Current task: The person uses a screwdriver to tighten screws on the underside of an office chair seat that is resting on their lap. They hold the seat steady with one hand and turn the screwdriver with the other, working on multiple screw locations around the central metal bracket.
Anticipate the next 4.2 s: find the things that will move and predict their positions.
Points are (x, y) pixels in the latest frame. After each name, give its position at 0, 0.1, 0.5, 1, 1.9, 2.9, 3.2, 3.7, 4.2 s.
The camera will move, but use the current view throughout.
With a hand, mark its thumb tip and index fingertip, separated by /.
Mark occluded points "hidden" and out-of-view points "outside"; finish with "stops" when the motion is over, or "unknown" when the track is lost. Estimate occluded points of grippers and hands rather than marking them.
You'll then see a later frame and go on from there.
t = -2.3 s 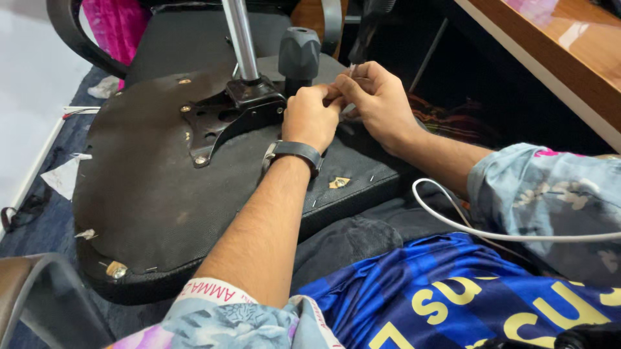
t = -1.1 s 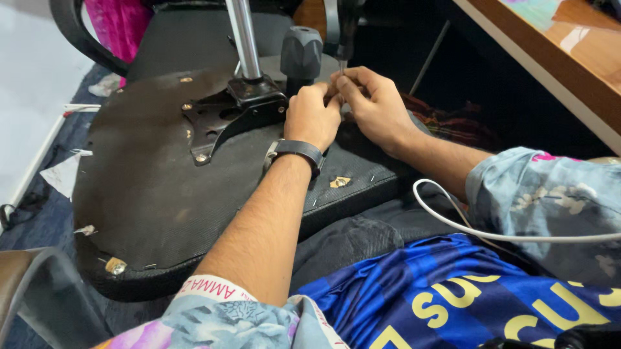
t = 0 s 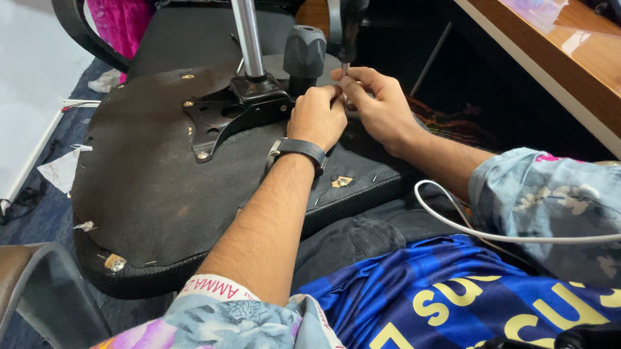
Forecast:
black-handled screwdriver: (347, 48) (347, 48) (354, 46) (345, 49) (348, 52) (348, 48) (361, 47) stops
right hand: (342, 81)/(332, 76) (341, 80)/(336, 79) (342, 80)/(334, 80) (342, 80)/(335, 78) (340, 82)/(337, 85) (342, 80)/(341, 81) (345, 78)/(348, 85) (343, 83)/(341, 76) (344, 80)/(345, 84)

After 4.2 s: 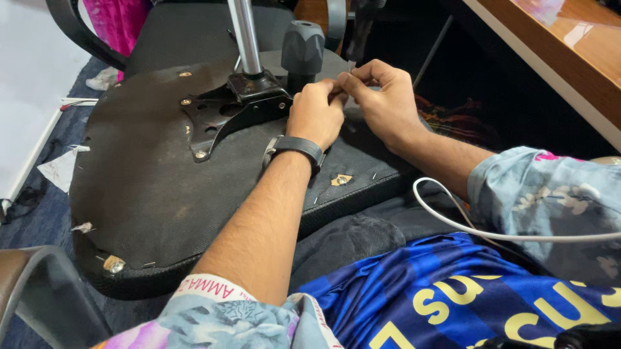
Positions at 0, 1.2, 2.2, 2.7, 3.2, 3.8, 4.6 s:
black-handled screwdriver: (357, 46) (356, 49) (351, 44) (350, 45) (349, 44) (357, 41) (338, 45)
right hand: (342, 78)/(344, 82) (340, 80)/(337, 76) (341, 74)/(334, 68) (345, 76)/(338, 74) (341, 73)/(333, 71) (343, 74)/(341, 68) (333, 82)/(342, 80)

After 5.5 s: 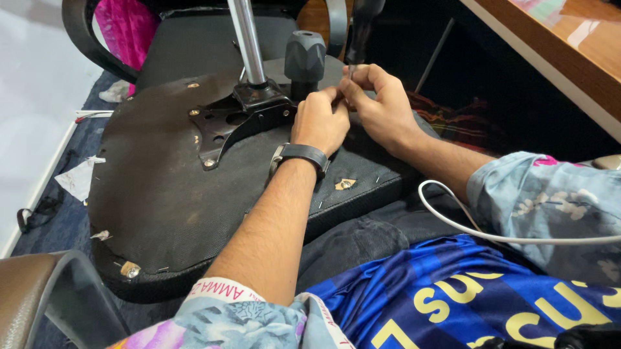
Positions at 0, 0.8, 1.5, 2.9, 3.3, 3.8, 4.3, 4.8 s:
black-handled screwdriver: (356, 51) (354, 48) (335, 47) (358, 48) (359, 48) (362, 56) (346, 54) (348, 50)

